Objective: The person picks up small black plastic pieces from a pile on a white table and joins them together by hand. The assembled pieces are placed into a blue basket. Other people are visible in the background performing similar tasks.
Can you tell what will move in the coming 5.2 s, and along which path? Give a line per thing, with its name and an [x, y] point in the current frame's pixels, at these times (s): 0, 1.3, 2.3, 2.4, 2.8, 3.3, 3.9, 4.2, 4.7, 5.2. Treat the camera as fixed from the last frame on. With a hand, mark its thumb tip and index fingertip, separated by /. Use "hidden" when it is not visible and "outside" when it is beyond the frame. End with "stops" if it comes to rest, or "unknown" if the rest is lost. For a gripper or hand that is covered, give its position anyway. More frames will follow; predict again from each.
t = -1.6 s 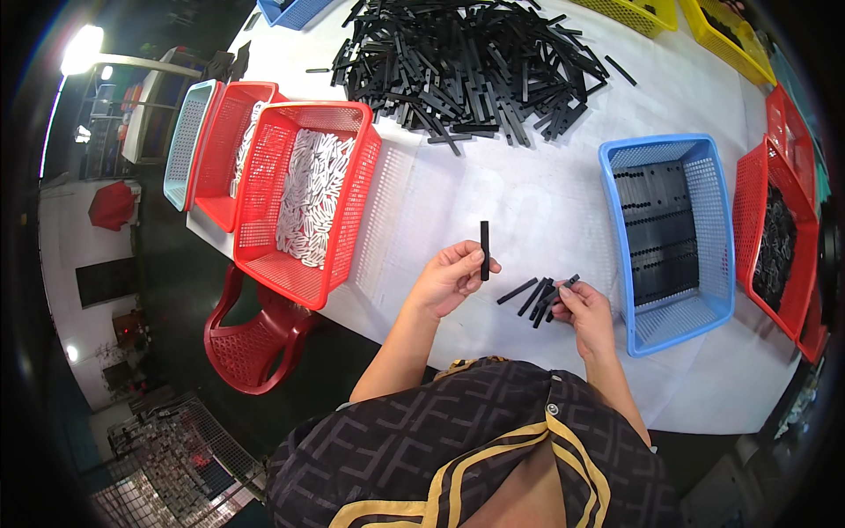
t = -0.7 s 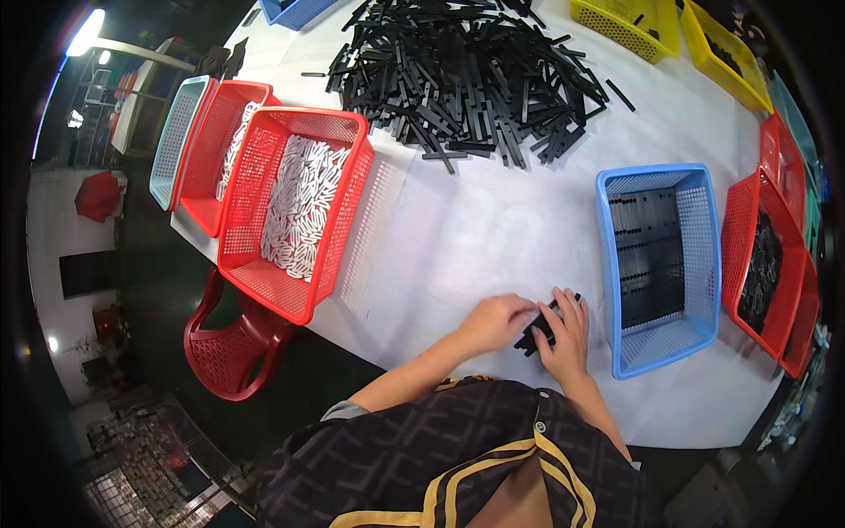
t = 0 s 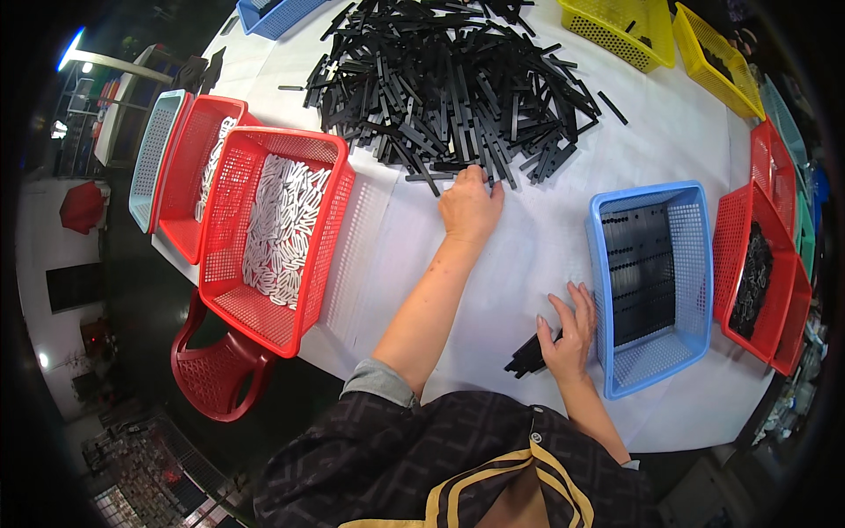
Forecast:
black plastic strip: hidden hidden hidden hidden hidden [529, 295] [483, 273] stops
black plastic strip: hidden hidden hidden hidden hidden [527, 302] [529, 313] [527, 317] [519, 323] [514, 324]
left hand: [496, 186]/[480, 181] [490, 310]/[501, 319] [508, 247]/[501, 242] [524, 209]/[512, 198] [530, 187]/[516, 179] [510, 307]/[512, 314] [471, 287]/[471, 298] [489, 311]/[481, 309] [507, 348]/[498, 341] [503, 345]/[494, 342]
right hand: [544, 321]/[553, 301] [506, 348]/[515, 353] [555, 323]/[568, 299] [553, 324]/[569, 299] [549, 320]/[566, 296] [535, 295]/[525, 284] [537, 308]/[528, 298] [535, 310]/[528, 305] [520, 320]/[515, 312] [542, 304]/[513, 311]

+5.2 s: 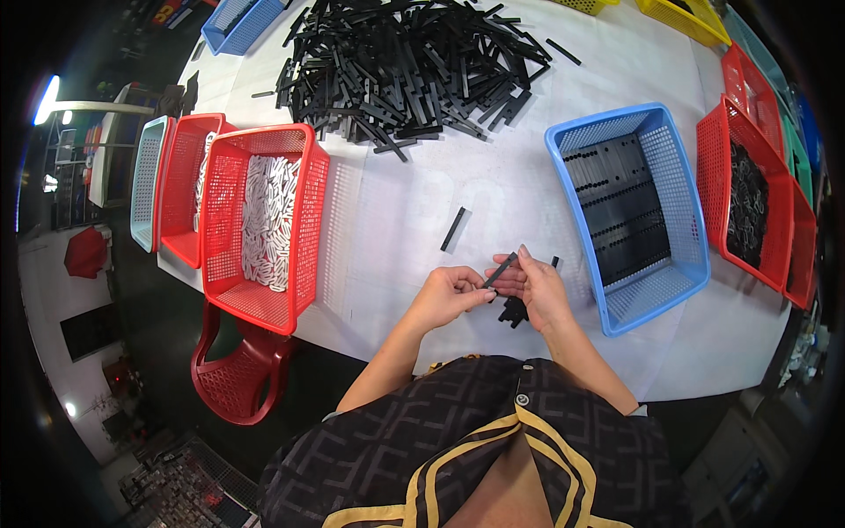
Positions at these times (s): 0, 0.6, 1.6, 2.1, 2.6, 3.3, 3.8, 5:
black plastic strip: [453, 230] [453, 230] [453, 230] [452, 229] [468, 241] [476, 253] [477, 256] [476, 261]
black plastic strip: [499, 272] [499, 266] [495, 263] [510, 259] [502, 254] [494, 259] stops
left hand: [491, 295]/[482, 293] [492, 289]/[487, 295] [484, 282]/[483, 289] [451, 242]/[437, 241] [458, 252]/[459, 260] [462, 265]/[466, 274] stops
right hand: [523, 248]/[497, 260] [494, 269]/[495, 268] [509, 246]/[505, 256] [513, 246]/[513, 250] [506, 242]/[505, 242] [497, 247]/[495, 244] [498, 253]/[492, 246] [498, 257]/[491, 246]

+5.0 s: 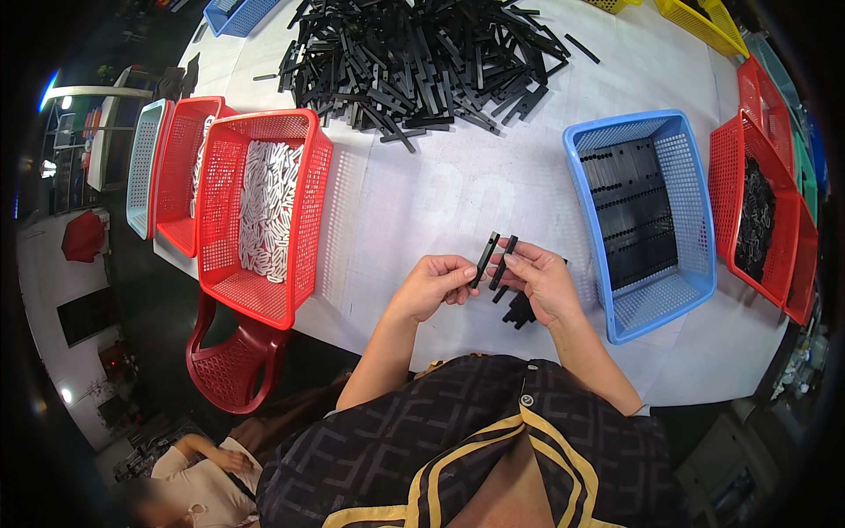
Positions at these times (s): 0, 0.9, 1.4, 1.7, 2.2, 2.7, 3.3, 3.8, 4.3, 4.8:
black plastic strip: [485, 260] [482, 262] [470, 256] [469, 257] [468, 259] [466, 258] [463, 257] [348, 197] [316, 176] [316, 176]
black plastic strip: [503, 263] [510, 263] [551, 277] [557, 304] [551, 309] [541, 302] [530, 288] [511, 280] [511, 279] [505, 287]
left hand: [472, 268]/[476, 278] [470, 270]/[477, 278] [464, 266]/[463, 269] [464, 266]/[460, 265] [463, 267]/[460, 267] [459, 265]/[460, 265] [453, 262]/[456, 259] [345, 200]/[345, 199] [488, 293]/[484, 282] [491, 308]/[491, 300]
right hand: [507, 257]/[499, 244] [513, 257]/[506, 248] [551, 270]/[546, 256] [557, 296]/[553, 282] [551, 304]/[551, 289] [541, 298]/[542, 281] [529, 285]/[527, 268] [510, 281]/[511, 259] [509, 279]/[516, 261] [511, 281]/[503, 275]

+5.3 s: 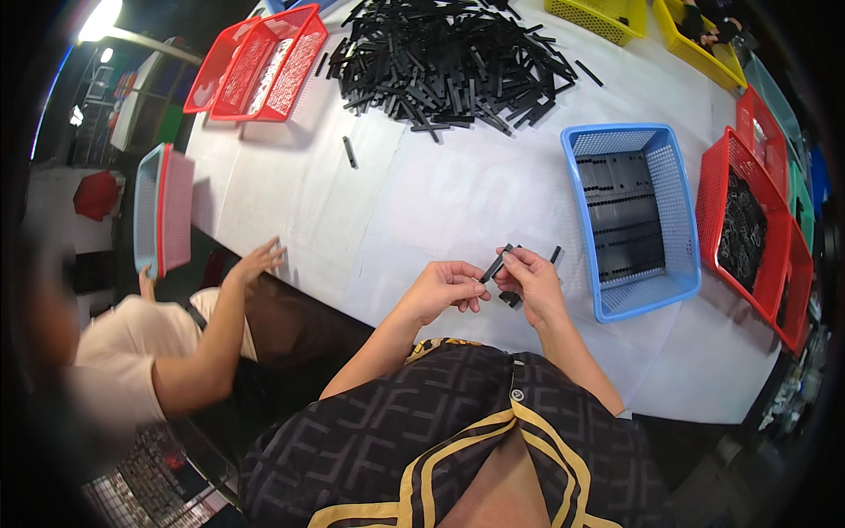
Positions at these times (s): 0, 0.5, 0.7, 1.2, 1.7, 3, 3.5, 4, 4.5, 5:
black plastic strip: [495, 265] [472, 259] [463, 255] [466, 243] [464, 242] [496, 241] stops
black plastic strip: hidden hidden hidden hidden hidden hidden [509, 227] [492, 259] [483, 267] [479, 268]
left hand: [482, 288]/[484, 280] [466, 284]/[470, 280] [462, 280]/[467, 277] [466, 270]/[469, 270] [465, 269]/[474, 260] [492, 141]/[491, 126] [498, 230]/[494, 221] [475, 261]/[473, 251] [471, 267]/[468, 259] [470, 269]/[468, 261]
right hand: [507, 255]/[502, 258] [509, 258]/[501, 266] [501, 258]/[496, 263] [512, 251]/[498, 254] [509, 250]/[501, 258] [536, 253]/[537, 249] [521, 237]/[524, 226] [502, 270]/[502, 256] [496, 276]/[496, 266] [505, 267]/[494, 267]

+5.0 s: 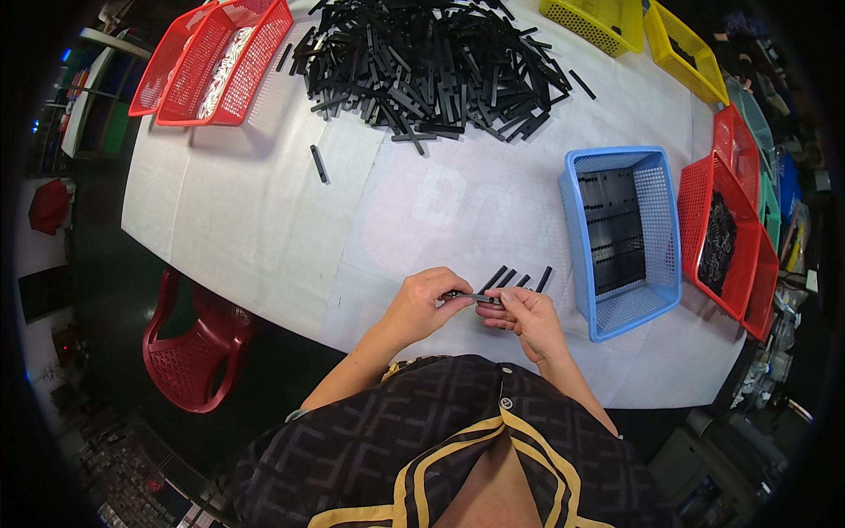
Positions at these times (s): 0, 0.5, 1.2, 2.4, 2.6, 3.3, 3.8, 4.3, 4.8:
left hand: [468, 301]/[466, 292] [469, 304]/[466, 294] [464, 305]/[458, 288] [448, 290]/[461, 282] [448, 294]/[459, 282] [453, 286]/[460, 279] [453, 285]/[457, 279] [458, 290]/[459, 293] [460, 292]/[461, 293]

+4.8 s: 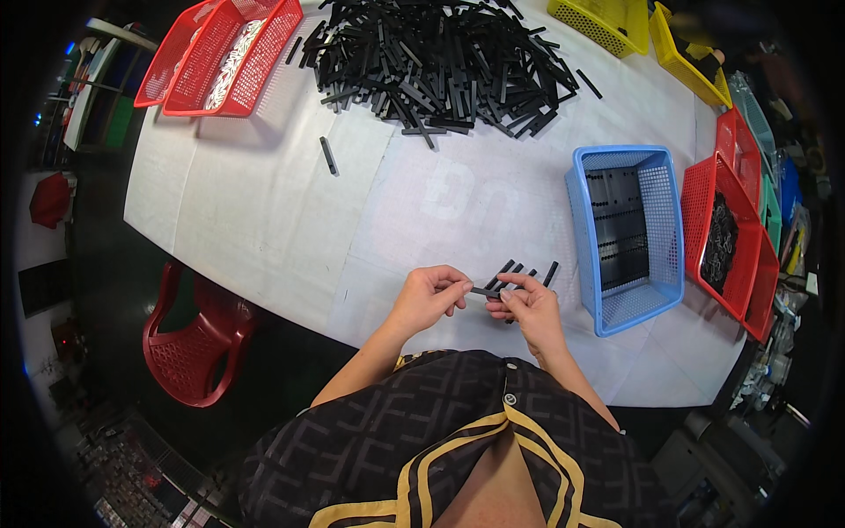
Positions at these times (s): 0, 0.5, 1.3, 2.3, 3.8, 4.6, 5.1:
left hand: [468, 285]/[469, 286] [470, 284]/[469, 286] [473, 286]/[472, 285] [474, 289]/[470, 292] [495, 320]/[486, 316] [492, 315]/[483, 312] [493, 300]/[484, 299]
right hand: [504, 292]/[499, 278] [507, 291]/[502, 274] [511, 287]/[507, 271] [512, 284]/[503, 272] [509, 277]/[506, 265] [511, 279]/[507, 265] [501, 261]/[497, 257]

